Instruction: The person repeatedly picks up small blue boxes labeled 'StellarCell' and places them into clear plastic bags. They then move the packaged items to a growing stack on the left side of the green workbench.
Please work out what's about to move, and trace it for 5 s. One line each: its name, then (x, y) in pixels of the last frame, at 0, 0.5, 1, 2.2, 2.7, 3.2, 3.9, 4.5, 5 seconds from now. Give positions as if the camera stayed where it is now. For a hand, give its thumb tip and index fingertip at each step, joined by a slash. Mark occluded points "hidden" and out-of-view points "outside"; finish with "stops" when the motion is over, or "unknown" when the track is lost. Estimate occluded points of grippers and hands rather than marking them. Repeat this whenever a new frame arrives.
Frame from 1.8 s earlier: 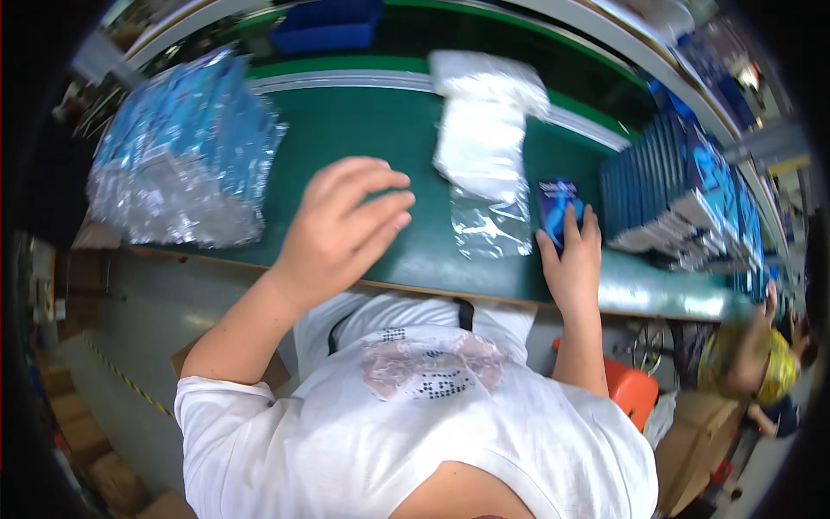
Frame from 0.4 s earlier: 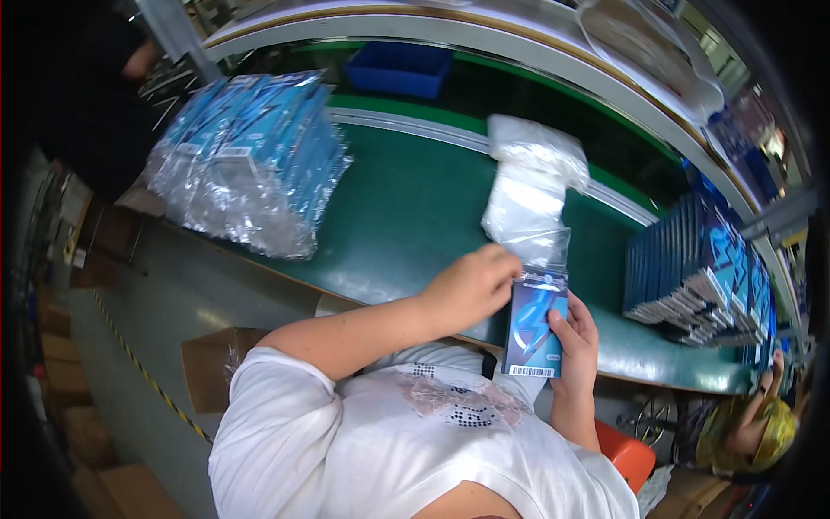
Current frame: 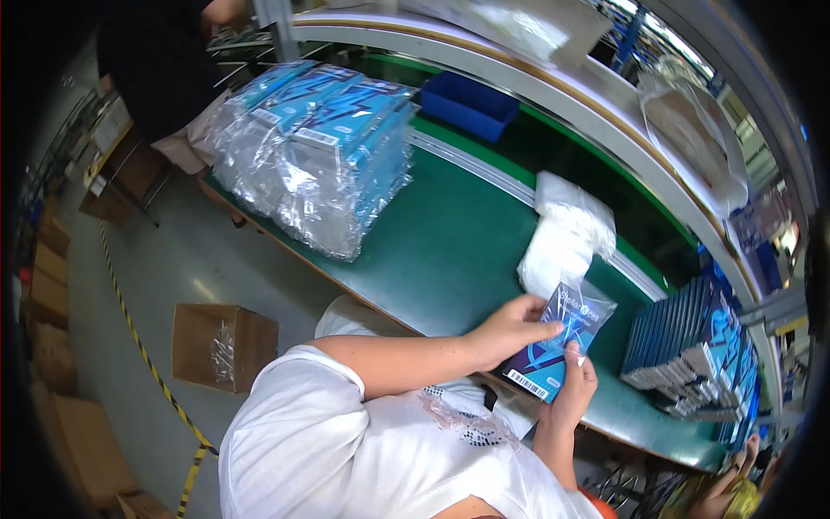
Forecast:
blue StellarCell box: (558, 343) (624, 336) (485, 158) (355, 105) (355, 105) (357, 100) (340, 93) (329, 88) (320, 84)
clear plastic bag: (575, 315) (617, 339) (477, 165) (349, 114) (349, 114) (352, 110) (335, 103) (324, 98) (314, 94)
stack of bagged blue boxes: (314, 153) (314, 153) (314, 153) (314, 153) (316, 149) (314, 148) (303, 142) (294, 137) (285, 132)
left hand: (558, 323)/(556, 313) (573, 341)/(579, 346) (453, 209)/(475, 143) (441, 245)/(442, 209) (425, 226)/(414, 191) (424, 221)/(413, 188) unknown
right hand: (573, 347)/(562, 347) (631, 361)/(648, 346) (520, 366)/(543, 322) (541, 352)/(539, 343) (548, 351)/(545, 343) (554, 349)/(550, 340) (556, 350)/(551, 340) (556, 345)/(550, 335) (550, 344)/(545, 336)

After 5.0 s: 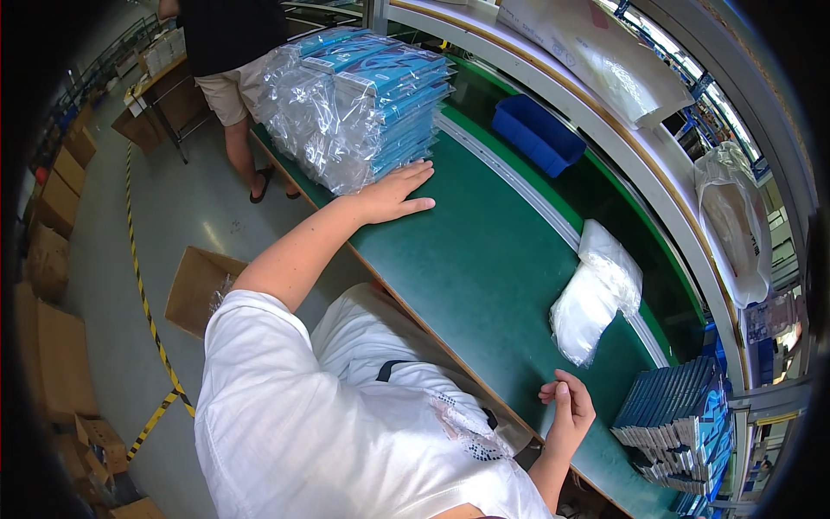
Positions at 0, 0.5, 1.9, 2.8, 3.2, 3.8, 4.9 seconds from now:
stack of blue StellarCell boxes: (667, 405) (667, 405) (667, 405) (661, 391) (659, 392) (649, 385) (653, 390)
blue StellarCell box: hidden hidden (672, 351) (662, 343) (670, 356) (663, 358) (695, 367)

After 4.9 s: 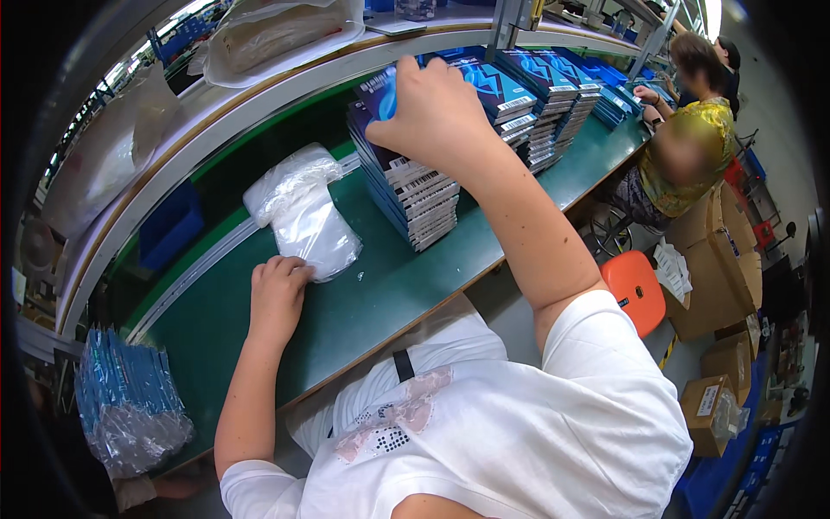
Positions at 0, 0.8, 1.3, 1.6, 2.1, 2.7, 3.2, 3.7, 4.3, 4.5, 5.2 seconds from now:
blue StellarCell box: (393, 110) (343, 306) (339, 288) (333, 278) (281, 278) (226, 314) (210, 359) stops
clear plastic bag: (318, 240) (319, 245) (306, 236) (316, 252) (270, 271) (225, 316) (213, 374) stops
blue StellarCell box: hidden (387, 128) (387, 128) (387, 128) (387, 128) (387, 128) (419, 102) (407, 150) (352, 291) (361, 287) (277, 339)
clear plastic bag: hidden hidden hidden hidden hidden hidden hidden (305, 245) (299, 244) (304, 249) (255, 327)
left hand: (301, 285)/(309, 270) (302, 268)/(304, 258) (282, 271)/(284, 267) (297, 285)/(291, 272) (282, 279)/(283, 261) (253, 327)/(237, 296) (272, 312)/(249, 286) (320, 259)/(322, 250) (307, 268)/(308, 258) (300, 275)/(303, 262) (266, 331)/(270, 313)
right hand: (378, 130)/(410, 74) (337, 286)/(321, 272) (333, 276)/(324, 257) (334, 268)/(344, 263) (330, 300)/(307, 224) (309, 353)/(259, 319) (384, 110)/(414, 68) (388, 163)/(374, 114) (347, 273)/(332, 259) (354, 270)/(344, 250) (319, 371)/(281, 296)

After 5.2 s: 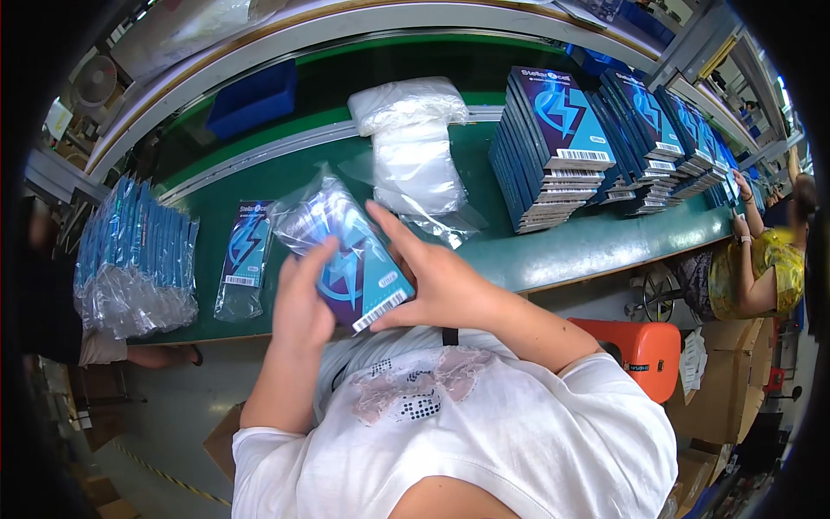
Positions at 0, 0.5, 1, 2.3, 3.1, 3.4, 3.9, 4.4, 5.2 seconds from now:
blue StellarCell box: (348, 257) (361, 273) (240, 233) (236, 243) stops
clear plastic bag: (331, 234) (358, 280) (241, 243) (236, 258) stops
blue StellarCell box: (564, 117) (564, 117) (564, 117) (656, 172) (439, 286) (406, 317) (381, 313) (394, 285) (357, 258)
clear plastic bag: (441, 221) (441, 221) (441, 221) (350, 208) (337, 212) (329, 209) (316, 219) (318, 218) (323, 226)
left hand: (337, 243)/(346, 224) (325, 284)/(342, 253) (259, 242)/(244, 211) (288, 193)/(285, 197) (346, 269)/(339, 260) (351, 260)/(346, 260) (348, 281)/(350, 264) (328, 270)/(334, 254) (346, 253)/(350, 229)
right hand: (379, 309)/(375, 213) (356, 389)/(317, 386) (429, 297)/(407, 264) (662, 290)/(613, 102) (454, 253)/(429, 244) (408, 291)/(377, 270) (381, 283)/(358, 266) (394, 264)/(384, 228) (390, 313)/(392, 238)

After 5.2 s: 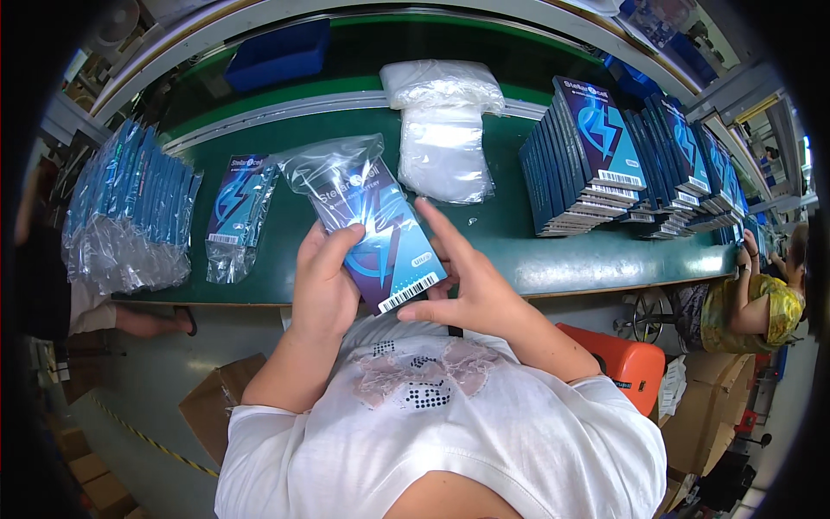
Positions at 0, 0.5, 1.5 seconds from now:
blue StellarCell box: (377, 236) (387, 251) (247, 197)
clear plastic bag: (348, 197) (385, 259) (244, 215)
left hand: (366, 230)/(373, 204) (377, 244)/(422, 241) (369, 183)/(360, 138)
right hand: (406, 301)/(415, 220) (386, 359)/(356, 355) (570, 111)/(620, 108)

